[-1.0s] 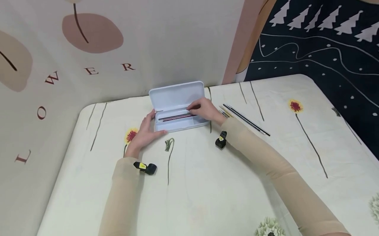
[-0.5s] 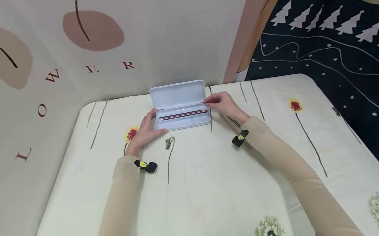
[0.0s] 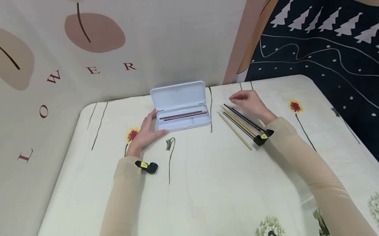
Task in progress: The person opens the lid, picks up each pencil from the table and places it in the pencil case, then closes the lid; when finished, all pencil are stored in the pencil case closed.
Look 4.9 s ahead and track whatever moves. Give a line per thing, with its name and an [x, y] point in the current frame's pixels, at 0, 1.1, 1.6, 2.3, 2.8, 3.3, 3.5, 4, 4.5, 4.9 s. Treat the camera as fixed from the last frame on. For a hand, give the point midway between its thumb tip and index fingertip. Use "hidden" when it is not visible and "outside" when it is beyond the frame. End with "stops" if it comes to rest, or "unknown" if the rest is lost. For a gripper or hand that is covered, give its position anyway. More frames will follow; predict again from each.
dark green patterned pencil: [249, 120] [249, 120] [249, 120] [247, 120] [244, 119] [239, 117] [236, 115] [222, 111] [211, 111] [202, 111]
right hand: [227, 99] [241, 115] [240, 116] [240, 116] [238, 112] [229, 109] [224, 109] [212, 108] [203, 109] [194, 109]

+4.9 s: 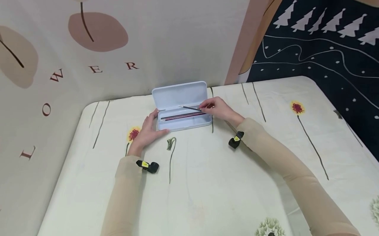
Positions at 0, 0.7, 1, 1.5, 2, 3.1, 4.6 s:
dark green patterned pencil: [204, 111] [194, 109] [188, 110] [185, 112] stops
right hand: [195, 109] [186, 108] [181, 108] [175, 110] [176, 110] [206, 106] [241, 118]

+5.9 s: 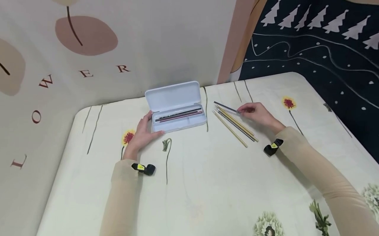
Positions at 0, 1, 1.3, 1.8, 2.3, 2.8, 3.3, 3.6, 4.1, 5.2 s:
dark blue pencil: [235, 111] [233, 113] [227, 110] [211, 109] [197, 109] [187, 106] [179, 111] [176, 114] stops
right hand: [235, 112] [230, 113] [225, 111] [209, 109] [196, 109] [187, 106] [178, 110] [174, 113] [175, 113] [176, 109]

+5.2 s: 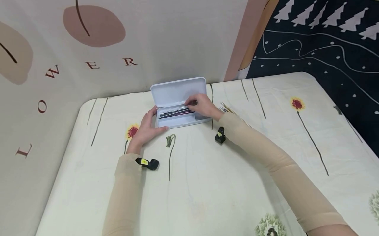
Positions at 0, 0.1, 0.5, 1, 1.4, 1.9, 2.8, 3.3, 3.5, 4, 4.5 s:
tan wooden pencil: [241, 119] [241, 119] [241, 119] [241, 119] [241, 119] [241, 119] [239, 118] [238, 116] [236, 114] [233, 112] [226, 109]
right hand: [181, 106] [184, 105] [200, 103] [216, 105] [224, 108] [234, 114] [234, 117] [234, 116] [233, 115] [231, 112] [225, 109]

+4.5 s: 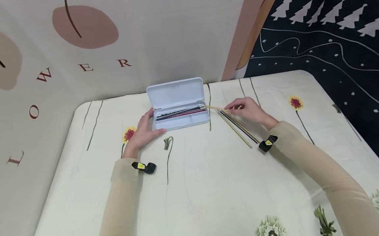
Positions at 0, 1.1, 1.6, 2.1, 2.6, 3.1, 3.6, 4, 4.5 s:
tan wooden pencil: [224, 109] [196, 111] [186, 111] [180, 115] stops
right hand: [223, 109] [194, 110] [183, 110] [178, 115] [182, 111] [190, 109] [204, 110] [216, 106] [228, 109]

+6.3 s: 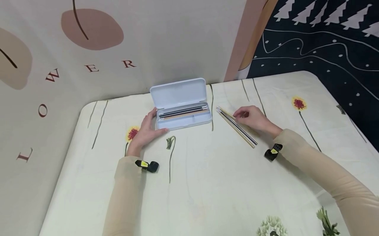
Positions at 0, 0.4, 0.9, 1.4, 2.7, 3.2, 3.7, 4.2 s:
yellow pencil: [237, 121] [234, 115] [225, 113] [207, 111] [183, 114] stops
right hand: [231, 118] [228, 114] [217, 111] [202, 110] [175, 113] [181, 109] [194, 107] [208, 108]

